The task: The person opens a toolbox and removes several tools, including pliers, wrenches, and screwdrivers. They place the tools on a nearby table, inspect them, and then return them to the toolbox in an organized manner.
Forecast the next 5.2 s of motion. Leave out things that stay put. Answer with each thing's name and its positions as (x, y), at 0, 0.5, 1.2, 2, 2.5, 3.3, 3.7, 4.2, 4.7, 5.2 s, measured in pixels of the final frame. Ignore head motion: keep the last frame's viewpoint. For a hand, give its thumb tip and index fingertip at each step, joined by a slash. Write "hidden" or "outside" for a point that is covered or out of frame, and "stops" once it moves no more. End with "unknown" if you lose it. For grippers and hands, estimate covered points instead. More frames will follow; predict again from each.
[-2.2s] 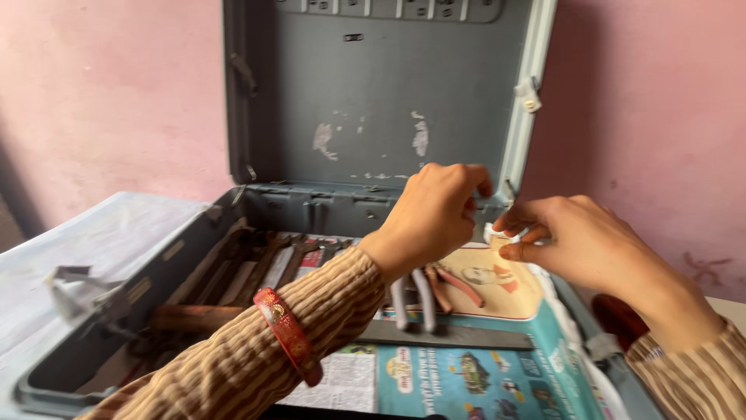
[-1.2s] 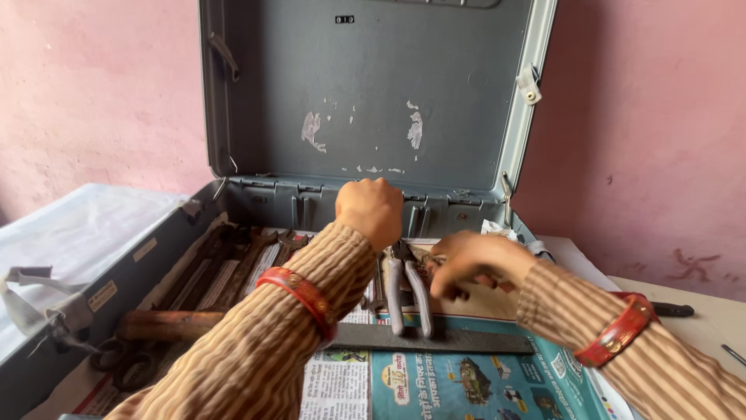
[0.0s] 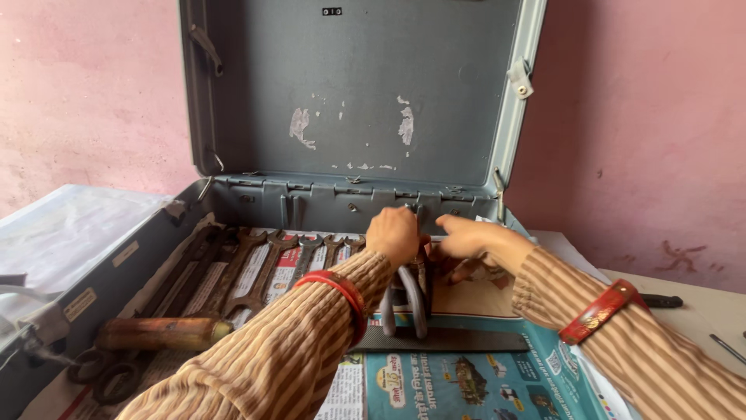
orange-handled pliers: (432, 259) (425, 277) (422, 276) (424, 274) stops
grey-handled pliers: (404, 292) (400, 292) (404, 293) (402, 293) (403, 290) (401, 302) (421, 278) stops
left hand: (426, 236)/(406, 236) (403, 261)/(396, 248) (399, 279)/(387, 263) (397, 277)/(386, 269) (394, 279)/(384, 268) (407, 263)/(398, 252) (521, 231)/(529, 226) (695, 302)/(705, 292) (701, 332)/(700, 314) outside
right hand: (437, 256)/(437, 223) (433, 278)/(424, 263) (432, 282)/(426, 268) (433, 284)/(429, 270) (433, 284)/(427, 270) (449, 278)/(435, 251) (578, 246)/(577, 228) (741, 291)/(741, 278) outside outside

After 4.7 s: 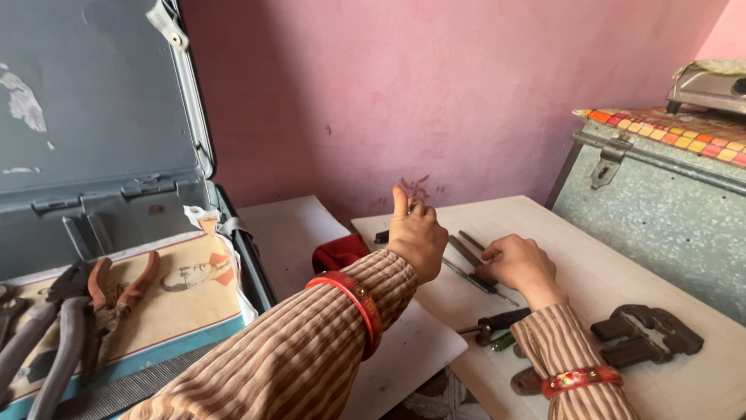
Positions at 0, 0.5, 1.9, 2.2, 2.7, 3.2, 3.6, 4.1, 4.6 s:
rusty metal chisel: (471, 257) (491, 248) (436, 189) (439, 191) (447, 198) (418, 203) (336, 220) (157, 249) (216, 276)
long rusty bolt: (473, 243) hidden (475, 247) (483, 241) (462, 256) (470, 260) (477, 264) stops
left hand: (430, 256)/(429, 239) (458, 255)/(459, 249) (443, 199)/(430, 201) (442, 203)/(431, 203) (449, 210)/(436, 210) (426, 183)/(412, 170) (316, 193)/(299, 170) (154, 193)/(147, 178) (168, 263)/(154, 258)
right hand: (481, 275)/(489, 260) (507, 234)/(498, 235) (486, 266)/(490, 258) (489, 258)/(493, 245) (471, 260)/(479, 236) (419, 240)/(411, 222) (349, 238)/(349, 208) (169, 275)/(160, 172) (235, 269)/(231, 260)

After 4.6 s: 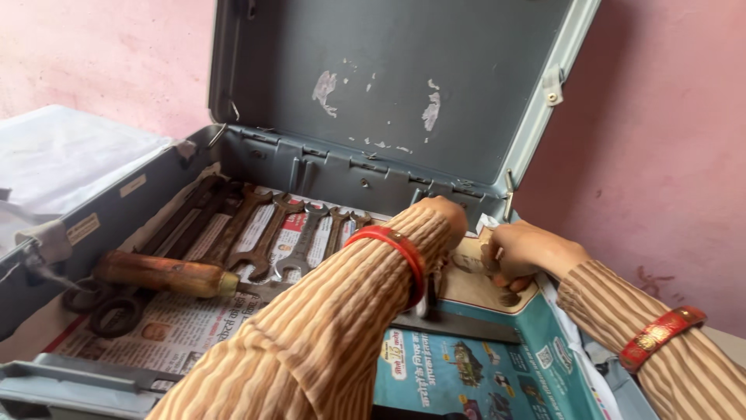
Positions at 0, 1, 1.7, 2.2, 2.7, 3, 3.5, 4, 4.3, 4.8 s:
left hand: (452, 250)/(438, 242) (426, 291)/(434, 266) (426, 293)/(431, 266) (431, 339)/(449, 293) (442, 333)/(464, 282) (428, 318)/(440, 268) (429, 322)/(419, 314) (426, 325)/(418, 318) (423, 323)/(422, 293) (414, 321)/(430, 275)
right hand: (503, 278)/(495, 270) (508, 310)/(482, 277) (500, 271)/(485, 244) (505, 306)/(495, 286) (515, 307)/(498, 282) (506, 306)/(490, 281) (458, 315)/(440, 280) (454, 321)/(452, 293) (451, 321)/(452, 292) (456, 300)/(455, 279)

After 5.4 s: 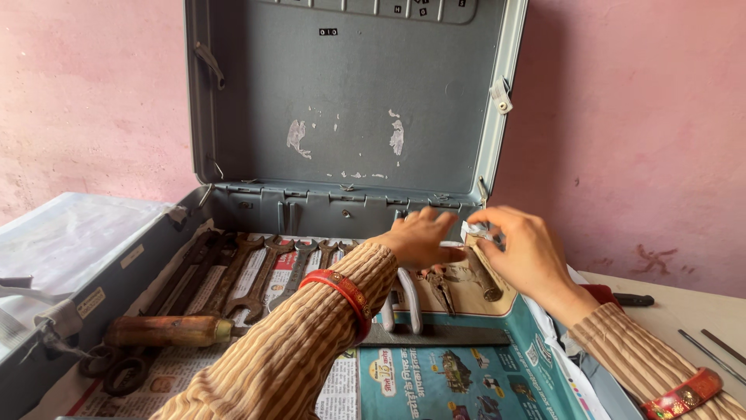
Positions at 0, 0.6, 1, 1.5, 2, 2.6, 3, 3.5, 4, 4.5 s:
long rusty bolt: (724, 346) (724, 346) (724, 346) (734, 347) outside outside outside outside outside outside
left hand: (468, 258)/(455, 218) (489, 236)/(493, 223) (625, 271)/(660, 260) (709, 308)/(725, 299) (696, 316)/(699, 308) outside outside outside outside outside
right hand: (476, 234)/(471, 217) (565, 244)/(564, 228) (661, 294)/(666, 275) (732, 372)/(743, 360) outside outside outside outside outside outside

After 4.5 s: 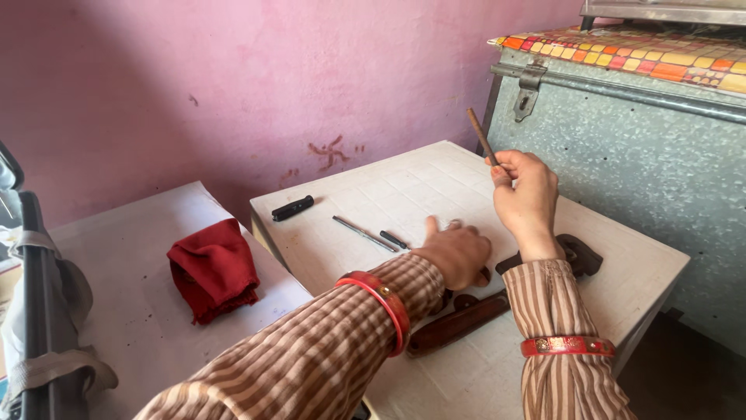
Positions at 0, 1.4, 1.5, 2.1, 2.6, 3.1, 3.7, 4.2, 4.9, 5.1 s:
long rusty bolt: (484, 141) (131, 233) (131, 242) (126, 255) (95, 260) (81, 266) (110, 259) (175, 243) (136, 259) (148, 253)
round rusty metal nut: (481, 276) (193, 196) (182, 195) (184, 194) (184, 197) (168, 188) (180, 194) (197, 197) (222, 202) (223, 199)
left hand: (487, 286)/(481, 266) (224, 184)/(238, 173) (217, 179)/(229, 167) (221, 192)/(232, 178) (216, 200)/(232, 184) (208, 190)/(218, 178) (214, 201)/(226, 184) (235, 202)/(238, 182) (272, 219)/(278, 175) (273, 215)/(274, 175)
right hand: (496, 170)/(493, 158) (313, 218)/(316, 248) (310, 222)/(317, 247) (296, 242)/(313, 233) (296, 229)/(310, 227) (286, 248)/(302, 238) (302, 237)/(307, 234) (318, 232)/(318, 243) (328, 228)/(316, 245) (330, 234)/(329, 229)

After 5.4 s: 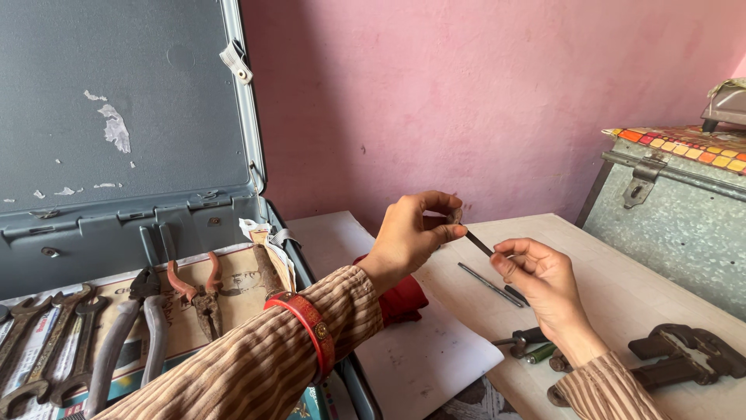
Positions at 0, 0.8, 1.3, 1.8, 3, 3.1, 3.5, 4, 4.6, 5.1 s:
left hand: (462, 229)/(457, 205) (462, 227)/(456, 201) (465, 231)/(458, 206) (465, 229)/(460, 205) (468, 229)/(461, 207) (469, 230)/(462, 202) (472, 229)/(464, 206) (469, 231)/(461, 208) (468, 237)/(460, 212) (471, 242)/(465, 216)
right hand: (494, 261)/(494, 253) (521, 242)/(506, 234) (520, 251)/(511, 230) (509, 258)/(501, 240) (499, 263)/(495, 232) (499, 264)/(491, 238) (518, 245)/(500, 246) (520, 244)/(501, 238) (520, 243)/(512, 242) (521, 249)/(503, 243)

